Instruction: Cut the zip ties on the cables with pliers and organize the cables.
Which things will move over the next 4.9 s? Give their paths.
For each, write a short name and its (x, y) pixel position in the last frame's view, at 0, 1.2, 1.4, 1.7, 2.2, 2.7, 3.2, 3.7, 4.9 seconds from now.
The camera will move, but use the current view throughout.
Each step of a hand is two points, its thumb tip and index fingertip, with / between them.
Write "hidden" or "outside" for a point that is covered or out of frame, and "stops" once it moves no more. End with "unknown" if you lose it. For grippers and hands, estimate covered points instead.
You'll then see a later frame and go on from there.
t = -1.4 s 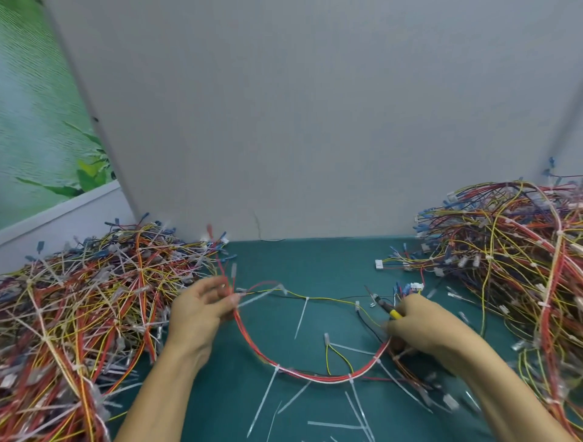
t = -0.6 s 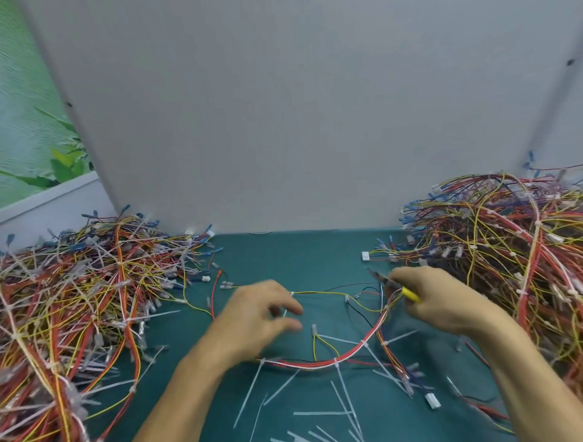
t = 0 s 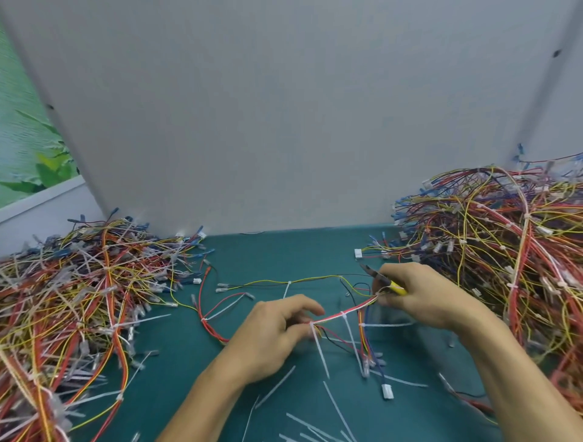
yellow-handled cutting pliers: (392, 285) (384, 290) (402, 274) (408, 275) (375, 292) (384, 304) (383, 304) (375, 303) (393, 285)
red, yellow and white wire harness: (305, 326) (310, 336) (313, 335) (310, 337) (281, 353) (284, 352) (294, 349) (300, 370) (300, 364)
left hand: (311, 328)/(323, 319) (305, 330)/(329, 315) (322, 324)/(327, 323) (324, 301)/(323, 302) (348, 345)/(355, 332) (370, 359)/(356, 343) (190, 324)/(184, 328) (243, 312)/(249, 301) (302, 297)/(303, 287)
right hand: (379, 299)/(378, 296) (364, 303)/(371, 300) (381, 283)/(388, 283) (394, 298)/(403, 284) (377, 303)/(375, 302) (386, 320)/(384, 319) (385, 320)/(382, 321) (377, 318)/(372, 317) (376, 295)/(391, 300)

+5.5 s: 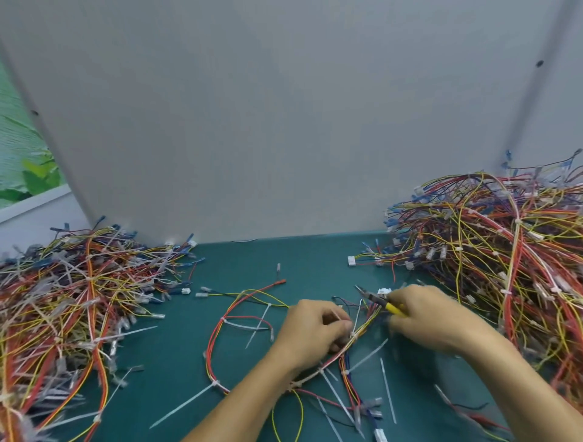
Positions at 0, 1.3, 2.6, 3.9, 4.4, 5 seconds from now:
yellow-handled cutting pliers: (388, 306) (376, 333) (374, 338) (362, 314) (380, 332) (370, 371)
red, yellow and white wire harness: (296, 383) (288, 390) (285, 394) (269, 392) (274, 390) (285, 388)
left hand: (346, 325)/(352, 329) (332, 328)/(339, 326) (332, 328)/(339, 326) (353, 379)/(352, 356) (337, 354)/(339, 353) (336, 341)/(334, 345)
right hand: (388, 317)/(394, 318) (387, 334)/(396, 344) (385, 339)/(390, 341) (369, 329)/(362, 306) (381, 338)/(385, 340) (378, 370)/(383, 363)

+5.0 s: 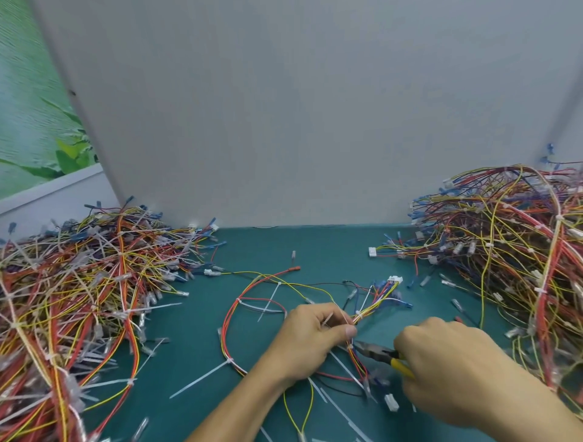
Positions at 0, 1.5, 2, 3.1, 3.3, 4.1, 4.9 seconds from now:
yellow-handled cutting pliers: (392, 359) (388, 362) (392, 323) (385, 335) (385, 336) (377, 344) (376, 345)
left hand: (357, 328)/(355, 331) (345, 318)/(340, 324) (316, 309)/(321, 311) (329, 327)/(331, 324) (328, 324)/(329, 322) (331, 327)/(332, 323) (334, 334)/(334, 328)
right hand: (400, 358)/(406, 352) (397, 359)/(400, 352) (377, 330)/(389, 325) (395, 341)/(384, 326) (395, 339)/(386, 327) (384, 342)/(373, 324) (391, 342)/(376, 328)

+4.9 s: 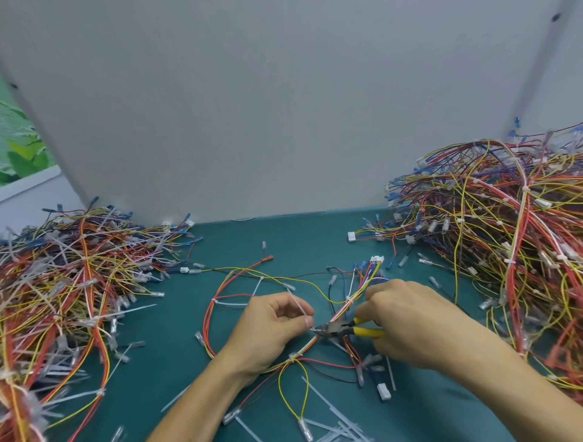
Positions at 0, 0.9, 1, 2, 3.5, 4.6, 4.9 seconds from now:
yellow-handled cutting pliers: (355, 329) (318, 323) (328, 304) (364, 288) (339, 342) (338, 345) (339, 331)
red, yellow and white wire harness: (294, 356) (292, 352) (292, 352) (293, 352) (296, 349) (297, 352) (305, 344)
left hand: (313, 321)/(313, 315) (275, 304)/(292, 300) (287, 302)/(294, 295) (287, 370)/(282, 342) (290, 323)/(284, 326) (290, 325)/(283, 330) (295, 327)/(289, 330)
right hand: (370, 324)/(355, 312) (318, 322)/(328, 315) (320, 314)/(336, 311) (366, 296)/(379, 299) (356, 334)/(354, 333) (357, 336)/(346, 333) (348, 323)/(350, 324)

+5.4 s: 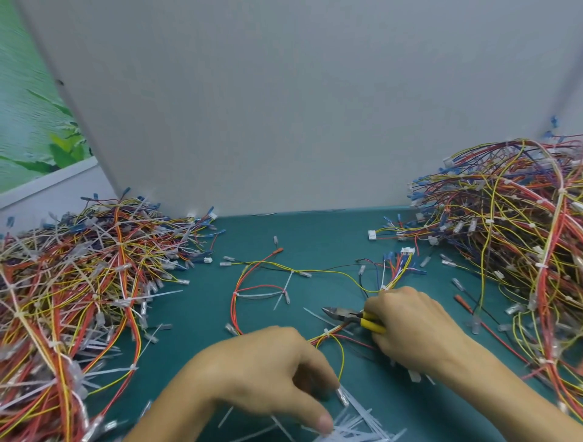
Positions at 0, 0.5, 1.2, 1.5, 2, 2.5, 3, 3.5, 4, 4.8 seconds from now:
yellow-handled cutting pliers: (362, 320) (370, 315) (343, 334) (319, 341) (313, 346) (309, 349) (308, 351) (305, 352) (307, 351) (329, 349)
red, yellow and white wire harness: (326, 334) (332, 329) (329, 345) (313, 350) (313, 352) (309, 354) (312, 354) (311, 351) (313, 349) (327, 360)
left hand: (334, 417)/(341, 385) (252, 346)/(273, 333) (276, 332)/(277, 331) (276, 328)/(275, 328) (276, 328)/(274, 330) (276, 331)/(274, 331) (278, 324)/(273, 330) (217, 281)/(234, 275) (258, 290)/(251, 293) (239, 296)/(240, 297)
right hand: (367, 316)/(375, 316) (376, 314)/(385, 314) (355, 332)/(353, 323) (332, 335)/(325, 330) (333, 343)/(330, 342) (326, 339)/(319, 333) (326, 341)/(319, 338) (322, 342)/(316, 337) (327, 343)/(322, 338) (348, 344)/(347, 340)

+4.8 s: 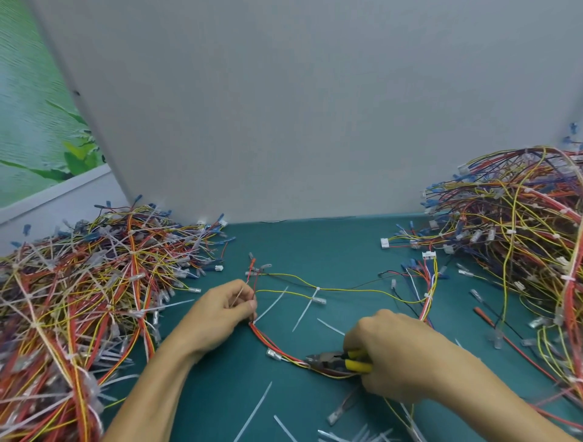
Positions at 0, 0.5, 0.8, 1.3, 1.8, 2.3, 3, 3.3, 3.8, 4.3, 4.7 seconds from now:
yellow-handled cutting pliers: (346, 363) (346, 361) (344, 361) (343, 361) (339, 332) (296, 324) (294, 318) (294, 319) (295, 318) (305, 321) (299, 322)
red, yellow and white wire harness: (344, 375) (343, 373) (345, 373) (344, 374) (346, 375) (345, 376) (346, 376) (346, 376) (348, 374) (352, 362) (355, 361)
left hand: (252, 305)/(253, 307) (254, 313)/(267, 312) (279, 307)/(287, 301) (276, 299)/(261, 312) (251, 296)/(261, 286) (246, 292)/(257, 282) (245, 290)/(257, 280) (245, 291)/(255, 279) (242, 291)/(254, 278) (237, 252)/(227, 250) (276, 295)/(275, 284)
right hand: (366, 358)/(364, 354) (365, 358)/(359, 350) (367, 357)/(354, 350) (366, 356)/(355, 351) (334, 350)/(358, 344) (304, 330)/(311, 329) (303, 330)/(312, 333) (299, 329)/(311, 334) (305, 330)/(319, 335) (323, 319)/(312, 312) (314, 321)/(302, 311)

